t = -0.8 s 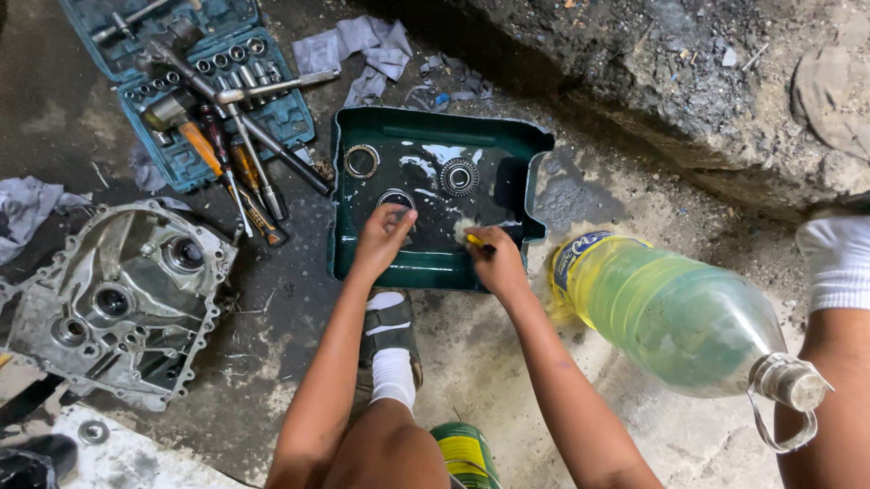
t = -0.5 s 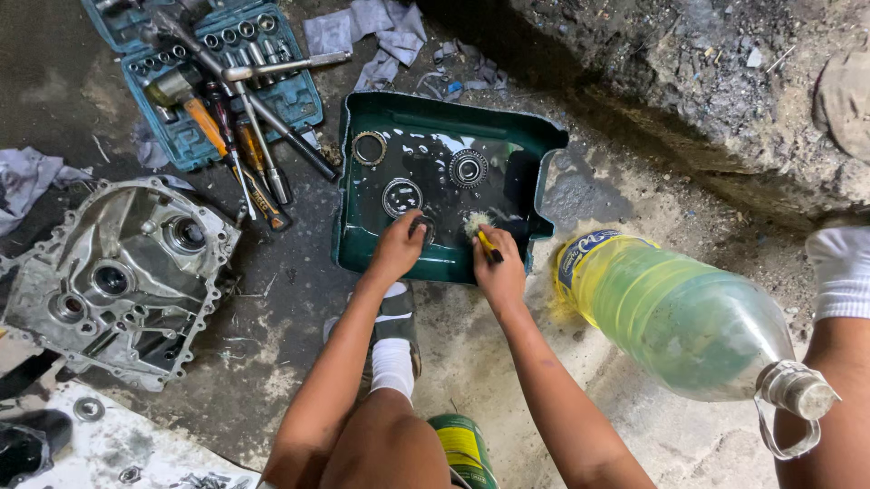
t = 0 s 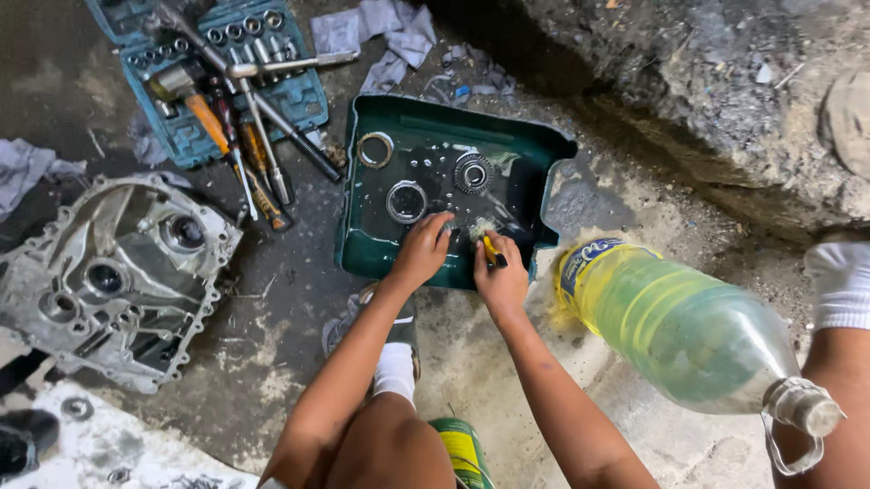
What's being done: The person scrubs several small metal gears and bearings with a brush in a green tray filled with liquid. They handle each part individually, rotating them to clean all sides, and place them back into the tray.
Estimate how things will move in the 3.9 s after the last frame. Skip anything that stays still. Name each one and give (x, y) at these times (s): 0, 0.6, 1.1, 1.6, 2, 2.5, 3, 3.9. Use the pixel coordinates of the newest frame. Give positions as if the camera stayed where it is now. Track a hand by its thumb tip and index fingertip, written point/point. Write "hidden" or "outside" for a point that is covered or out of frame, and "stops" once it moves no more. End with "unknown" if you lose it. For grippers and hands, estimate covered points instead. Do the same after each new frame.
yellow-handled brush: (488, 244) (488, 246) (487, 247) (488, 247) (487, 246) (488, 246) (489, 247) (507, 191)
steel bearing ring: (406, 201) (406, 201) (406, 201) (426, 220) (418, 197) stops
brass ring: (375, 149) (375, 149) (375, 149) (375, 149) (375, 149) (375, 149) (369, 186) (389, 225)
left hand: (452, 228)/(453, 209) (422, 209)/(394, 180) (413, 198)/(400, 162) (406, 201)/(414, 180) (408, 187)/(396, 187) (410, 186)/(396, 210) (387, 194)/(385, 184) (385, 228)/(371, 203)
right hand: (480, 243)/(488, 233) (479, 245)/(487, 234) (479, 245)/(486, 234) (478, 243)/(487, 234) (478, 244)/(487, 234) (477, 243)/(487, 234) (477, 242)/(486, 234) (409, 214)/(400, 179)

